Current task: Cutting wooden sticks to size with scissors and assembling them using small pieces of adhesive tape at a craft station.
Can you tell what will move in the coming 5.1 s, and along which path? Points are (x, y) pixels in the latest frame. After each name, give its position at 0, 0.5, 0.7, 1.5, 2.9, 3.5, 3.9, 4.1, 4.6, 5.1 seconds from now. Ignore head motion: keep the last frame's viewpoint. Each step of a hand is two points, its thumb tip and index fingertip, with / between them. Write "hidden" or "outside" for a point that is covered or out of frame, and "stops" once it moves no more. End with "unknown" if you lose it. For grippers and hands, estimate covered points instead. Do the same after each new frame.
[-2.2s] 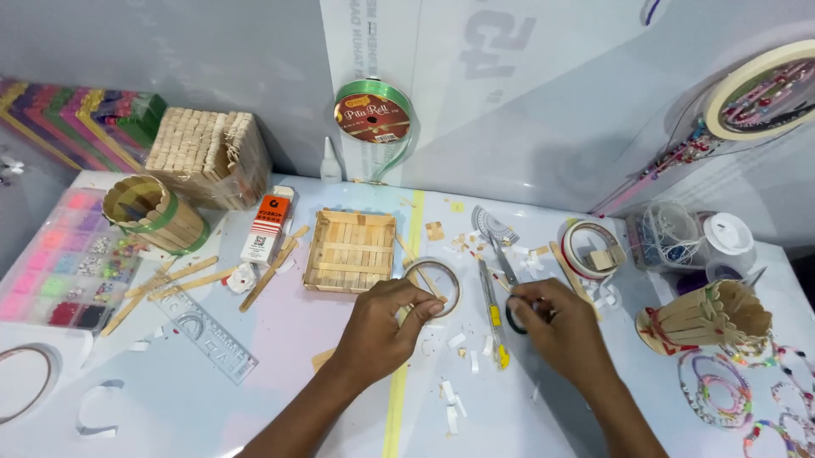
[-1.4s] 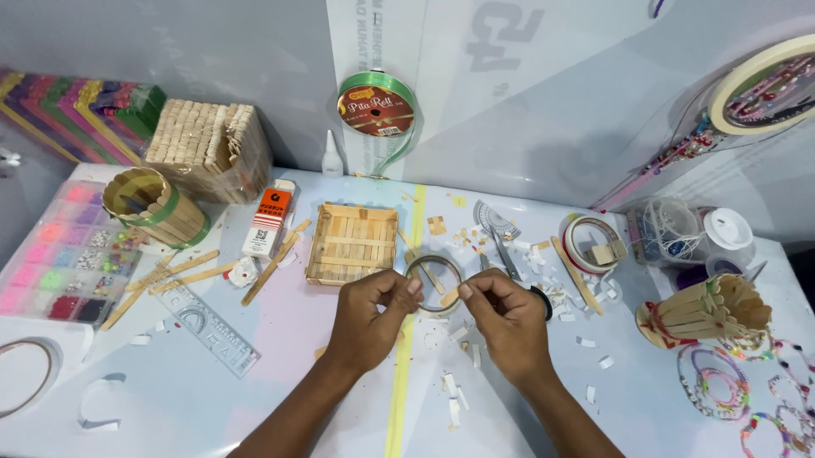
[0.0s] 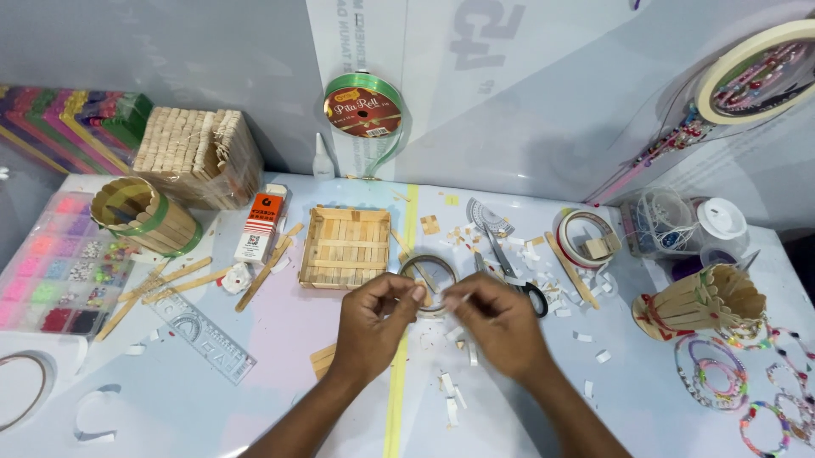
yellow utility knife: (480, 265) (487, 303) (496, 298) (452, 311) (497, 302) (470, 279) (470, 279) (470, 279) (470, 279) hidden
small taped wooden stick piece: (419, 291) (405, 277) (403, 276) (420, 293) (404, 276) (430, 300) (433, 309) (436, 300) (447, 308) (439, 301)
left hand: (420, 290)/(422, 297) (403, 282)/(409, 285) (399, 281)/(407, 279) (415, 296)/(424, 292) (405, 285)/(408, 275) (426, 301)/(425, 294) (424, 300)/(429, 322) (425, 303)/(429, 315) (440, 317)/(437, 327) (431, 306)/(432, 311)
right hand: (449, 304)/(443, 300) (483, 303)/(493, 291) (494, 299)/(498, 298) (445, 322)/(439, 305) (484, 309)/(499, 311) (435, 309)/(435, 308) (451, 305)/(447, 299) (451, 303)/(449, 290) (459, 308)/(449, 312) (460, 295)/(449, 309)

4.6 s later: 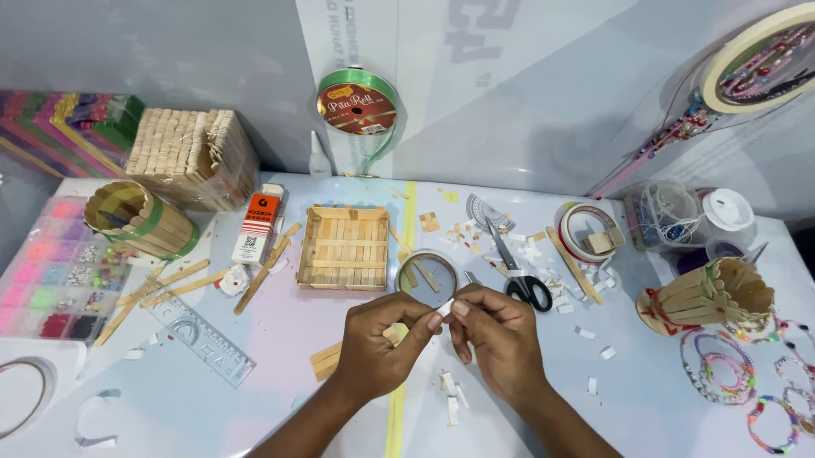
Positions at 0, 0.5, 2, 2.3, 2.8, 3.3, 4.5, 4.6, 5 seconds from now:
yellow utility knife: (471, 279) hidden (480, 337) (480, 341) (485, 339) (481, 339) (489, 342) (488, 342) (486, 332)
small taped wooden stick piece: (446, 308) (438, 301) (439, 312) (437, 317) (443, 312) (440, 308) (442, 319) (439, 325) (439, 318)
left hand: (438, 318)/(436, 328) (429, 307)/(431, 311) (434, 312)/(438, 315) (430, 315)/(432, 317) (429, 314)/(443, 308) (429, 309)/(442, 308) (429, 314)/(441, 316) (429, 322)/(439, 318) (422, 307)/(435, 303)
right hand: (459, 308)/(448, 312) (460, 294)/(449, 309) (450, 303)/(453, 315) (450, 308)/(450, 318) (458, 302)/(458, 315) (456, 300)/(455, 310) (450, 307)/(457, 319) (447, 314)/(454, 324) (442, 322)/(449, 331)

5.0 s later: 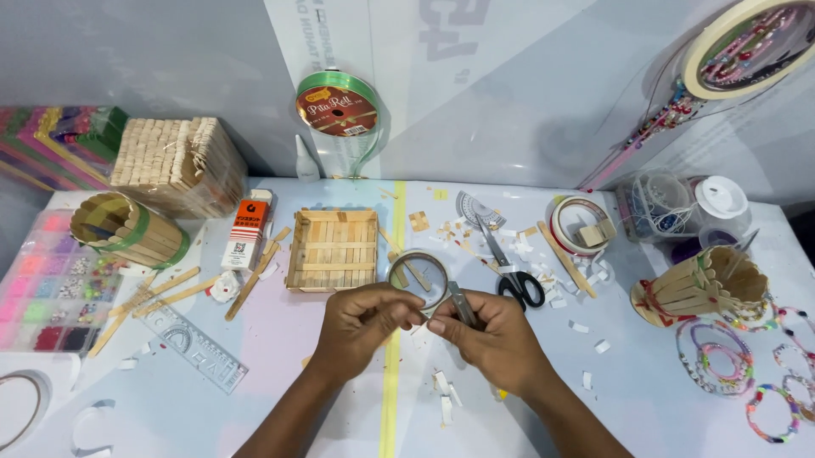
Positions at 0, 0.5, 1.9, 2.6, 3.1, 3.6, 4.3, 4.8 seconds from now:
yellow utility knife: (474, 331) (463, 317) (450, 319) (448, 318) (447, 319) (445, 319) (447, 323) (445, 328)
small taped wooden stick piece: (427, 318) (427, 302) (408, 315) stops
right hand: (430, 323)/(438, 331) (462, 289)/(431, 293) (429, 320)/(426, 309) (426, 320)/(423, 312) (423, 322)/(419, 312) (424, 321)/(420, 309) (422, 325)/(414, 312) (418, 328)/(411, 317)

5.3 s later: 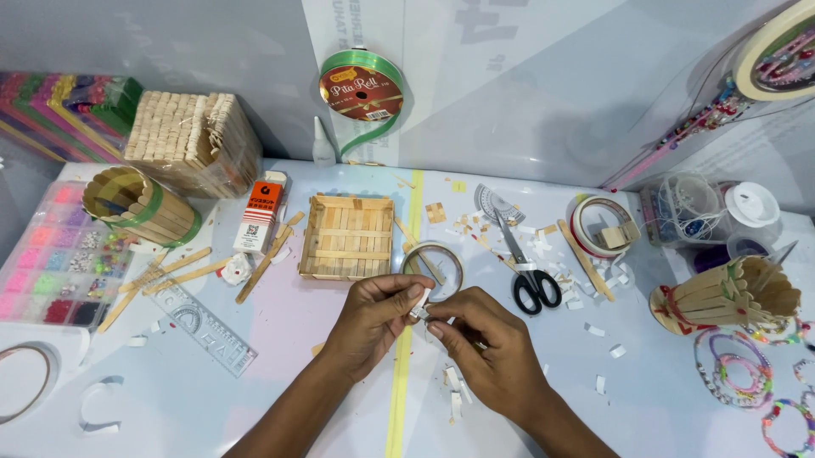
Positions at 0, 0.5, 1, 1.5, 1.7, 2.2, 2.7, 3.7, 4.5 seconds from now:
yellow utility knife: (465, 329) (467, 335) (486, 324) (478, 320) (482, 320) (484, 323) (503, 313) (487, 323) (483, 319)
small taped wooden stick piece: (420, 303) (420, 301) (422, 291) (434, 304) (423, 293) (432, 302) (428, 304) (438, 306) (440, 293)
left hand: (422, 291)/(430, 282) (422, 290)/(430, 281) (418, 286)/(415, 272) (428, 295)/(426, 282) (417, 286)/(416, 274) (427, 292)/(431, 282) (427, 294)/(434, 287) (435, 302)/(435, 279) (432, 298)/(438, 280)
right hand: (434, 328)/(428, 314) (432, 330)/(425, 318) (456, 306)/(451, 307) (441, 314)/(445, 318) (446, 311)/(448, 318) (441, 316)/(441, 308) (466, 292)/(481, 320) (442, 312)/(442, 301) (461, 308)/(445, 275)

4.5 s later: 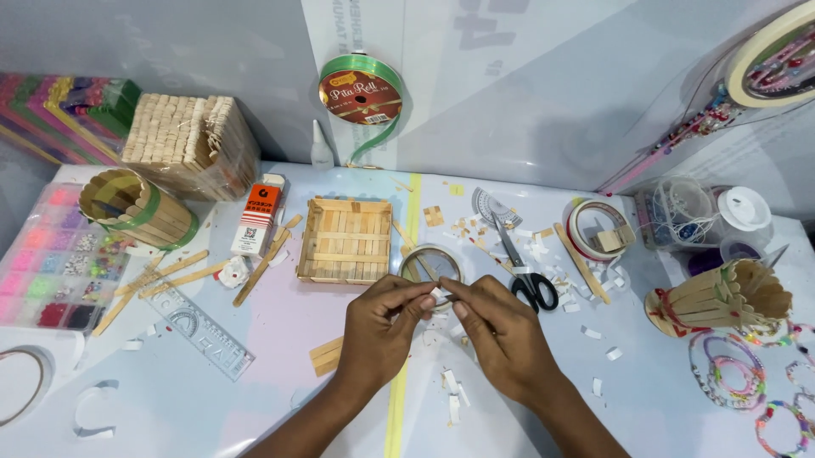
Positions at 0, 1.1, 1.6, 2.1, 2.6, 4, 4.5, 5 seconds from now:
left hand: (430, 299)/(436, 282) (442, 309)/(445, 298) (448, 316)/(451, 308) (436, 305)/(439, 296) stops
right hand: (459, 310)/(443, 276) (468, 303)/(454, 281) (465, 302)/(453, 282) (452, 316)/(448, 298) (453, 313)/(447, 295) stops

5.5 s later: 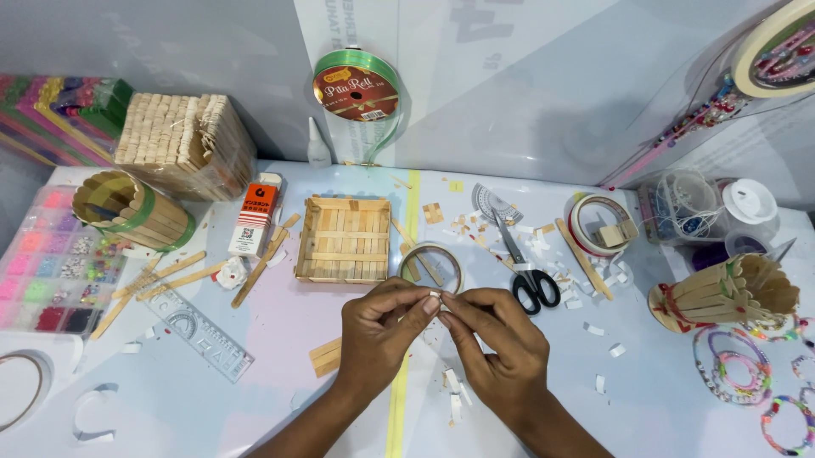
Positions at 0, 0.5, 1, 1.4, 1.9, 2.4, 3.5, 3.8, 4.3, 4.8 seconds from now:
yellow utility knife: (484, 336) (484, 336) (488, 336) (490, 338) (504, 308) hidden (490, 334) stops
small taped wooden stick piece: (434, 295) (436, 295) (438, 298) (442, 304) (431, 296) (445, 315) (472, 284) (464, 285) (469, 285) (474, 283)
flat panel of joined wooden sticks: (326, 358) (326, 358) (326, 358) (326, 358) (326, 358) (326, 358) (326, 358) (326, 358) (344, 356) (351, 353)
white tape backing scrap: hidden hidden hidden hidden hidden (447, 311) (411, 305) (337, 307) hidden hidden
left hand: (435, 302)/(440, 294) (435, 302)/(439, 291) (439, 304)/(431, 269) (437, 306)/(439, 295) (430, 305)/(428, 300) (443, 315)/(444, 312) (410, 300)/(413, 293) (329, 300)/(333, 294) (325, 337)/(329, 319) (349, 363)/(347, 344)
right hand: (444, 313)/(446, 294) (447, 311)/(449, 293) (453, 315)/(447, 297) (452, 315)/(445, 300) (479, 298)/(480, 292) (459, 318)/(446, 302) (485, 280)/(475, 272) (479, 283)/(470, 276) (484, 283)/(474, 273) (488, 282)/(479, 273)

